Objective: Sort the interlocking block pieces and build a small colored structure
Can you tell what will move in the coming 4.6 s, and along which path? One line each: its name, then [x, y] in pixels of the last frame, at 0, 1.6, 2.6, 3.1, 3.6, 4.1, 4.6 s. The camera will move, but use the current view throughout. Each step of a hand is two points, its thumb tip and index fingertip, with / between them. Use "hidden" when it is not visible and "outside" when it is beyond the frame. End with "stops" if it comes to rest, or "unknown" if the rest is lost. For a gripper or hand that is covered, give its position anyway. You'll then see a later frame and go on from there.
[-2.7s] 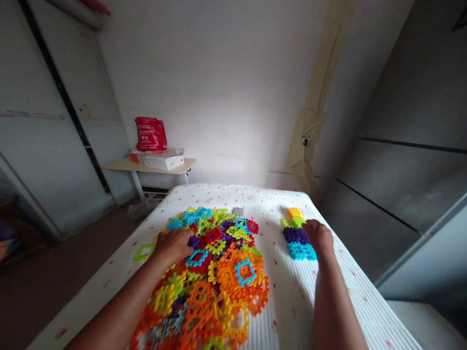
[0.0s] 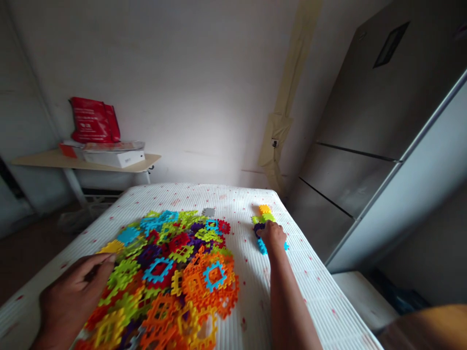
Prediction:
purple window block piece: hidden hidden [172, 236] [165, 251] [176, 248] [164, 269] [163, 268]
purple square frame piece: hidden hidden [162, 237] [153, 262] [156, 263] [149, 260] [148, 261]
right hand: [261, 231]/[267, 227] [247, 223]/[250, 217] [223, 231]/[222, 227] [177, 252]/[177, 250] [178, 259]/[183, 244] [172, 271]/[169, 252] [185, 259]/[181, 256]

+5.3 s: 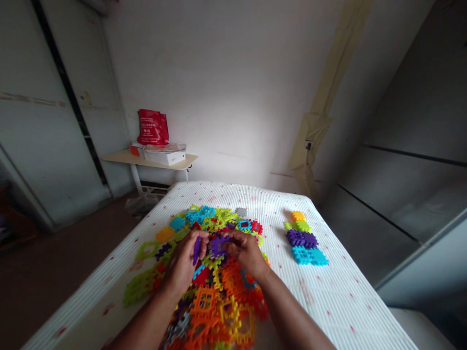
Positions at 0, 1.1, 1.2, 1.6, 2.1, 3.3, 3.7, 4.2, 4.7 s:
purple window block piece: [217, 247] [280, 219] [297, 227] [295, 233] [294, 234] hidden hidden hidden hidden
purple square frame piece: [197, 250] [208, 263] [208, 263] [210, 264] [208, 262] [221, 246] [249, 238] [272, 230] [274, 238]
left hand: [198, 235]/[206, 237] [210, 240]/[207, 239] [210, 241]/[207, 240] [212, 240]/[208, 240] [208, 241]/[207, 241] [214, 243]/[208, 244] [215, 245]/[211, 245] [210, 241]/[207, 238] [211, 243]/[208, 241]
right hand: [225, 247]/[218, 245] [278, 227]/[283, 223] [295, 229]/[301, 228] [295, 234]/[301, 234] [295, 236]/[301, 235] [216, 259]/[220, 239] [217, 262]/[220, 245] [269, 237]/[270, 233] [279, 240]/[277, 238]

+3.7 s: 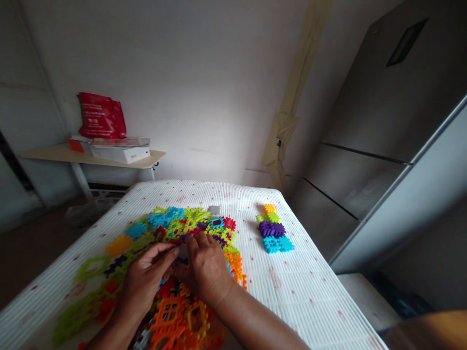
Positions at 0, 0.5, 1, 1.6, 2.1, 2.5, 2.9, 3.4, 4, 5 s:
purple square frame piece: [216, 236] [242, 226] [245, 233] [244, 233] [252, 232] [252, 232] [252, 232] [252, 232] hidden hidden
purple square frame piece: hidden hidden hidden hidden hidden hidden [191, 261] [184, 256] [230, 224] [249, 229]
left hand: [179, 249]/[175, 249] [173, 246]/[171, 243] [174, 248]/[172, 246] [175, 248]/[174, 247] [177, 248]/[175, 246] [180, 252]/[179, 247] [187, 255]/[186, 250] [177, 249]/[172, 249] [175, 248]/[176, 246] [181, 250]/[179, 249]
right hand: [182, 267]/[186, 249] [241, 232]/[241, 228] [251, 234]/[249, 232] [247, 231]/[245, 229] [219, 249]/[219, 244] [227, 230]/[225, 232] [198, 244]/[190, 250] [179, 264]/[186, 248] [229, 236]/[231, 226] [250, 234]/[252, 229]

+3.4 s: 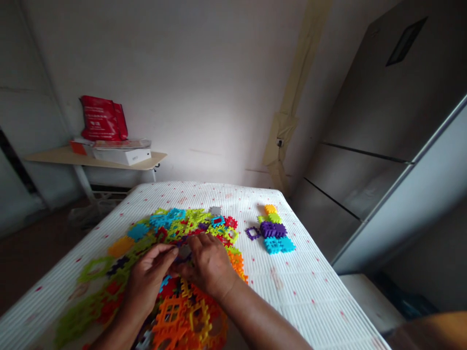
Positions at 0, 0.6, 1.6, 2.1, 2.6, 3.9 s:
purple square frame piece: [186, 257] [231, 225] [250, 230] stops
left hand: [178, 250]/[174, 250] [177, 249]/[177, 247] [182, 251]/[181, 250] stops
right hand: [181, 265]/[188, 249] [230, 237]/[232, 227] [251, 235]/[253, 229] [249, 235]/[253, 228] [249, 236]/[253, 229] [221, 248]/[212, 246]

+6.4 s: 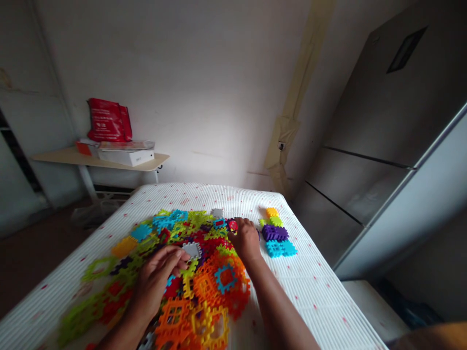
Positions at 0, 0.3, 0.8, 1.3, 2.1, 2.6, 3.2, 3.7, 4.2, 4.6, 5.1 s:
purple square frame piece: [233, 226] [252, 227] [250, 231] [250, 231] [256, 233] stops
purple solid block piece: hidden hidden hidden hidden hidden hidden hidden [200, 242] [189, 245] [183, 251] [183, 245]
left hand: [181, 251]/[182, 255] [181, 251]/[182, 256] [183, 251]/[183, 257] [183, 252]/[184, 257] [183, 252]/[184, 257] [183, 252]/[183, 257] [184, 252]/[184, 257] [183, 250]/[184, 251] [177, 249]/[179, 249] [174, 249]/[169, 251] [177, 249]/[172, 253]
right hand: [231, 234]/[234, 224] [251, 233]/[255, 228] [251, 236]/[255, 231] [251, 237]/[254, 232] [245, 237]/[241, 238] [243, 234]/[239, 234] [206, 257]/[198, 246] [209, 241]/[210, 236] [203, 250]/[200, 246] [201, 255]/[190, 254] [183, 262]/[190, 241]

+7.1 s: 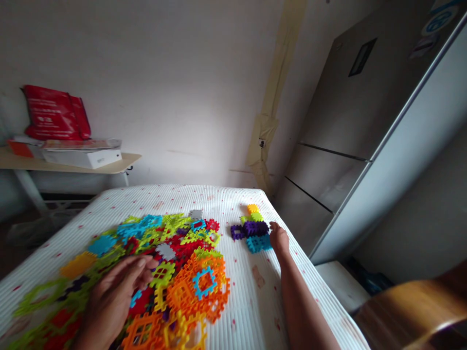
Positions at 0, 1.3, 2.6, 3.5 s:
left hand: [145, 261]/[145, 259] [134, 259]/[135, 257] [138, 255]/[141, 254] [141, 262]/[143, 256]
right hand: [275, 231]/[269, 224] [274, 228]/[270, 217] [183, 230]/[181, 230] [172, 266]/[160, 266]

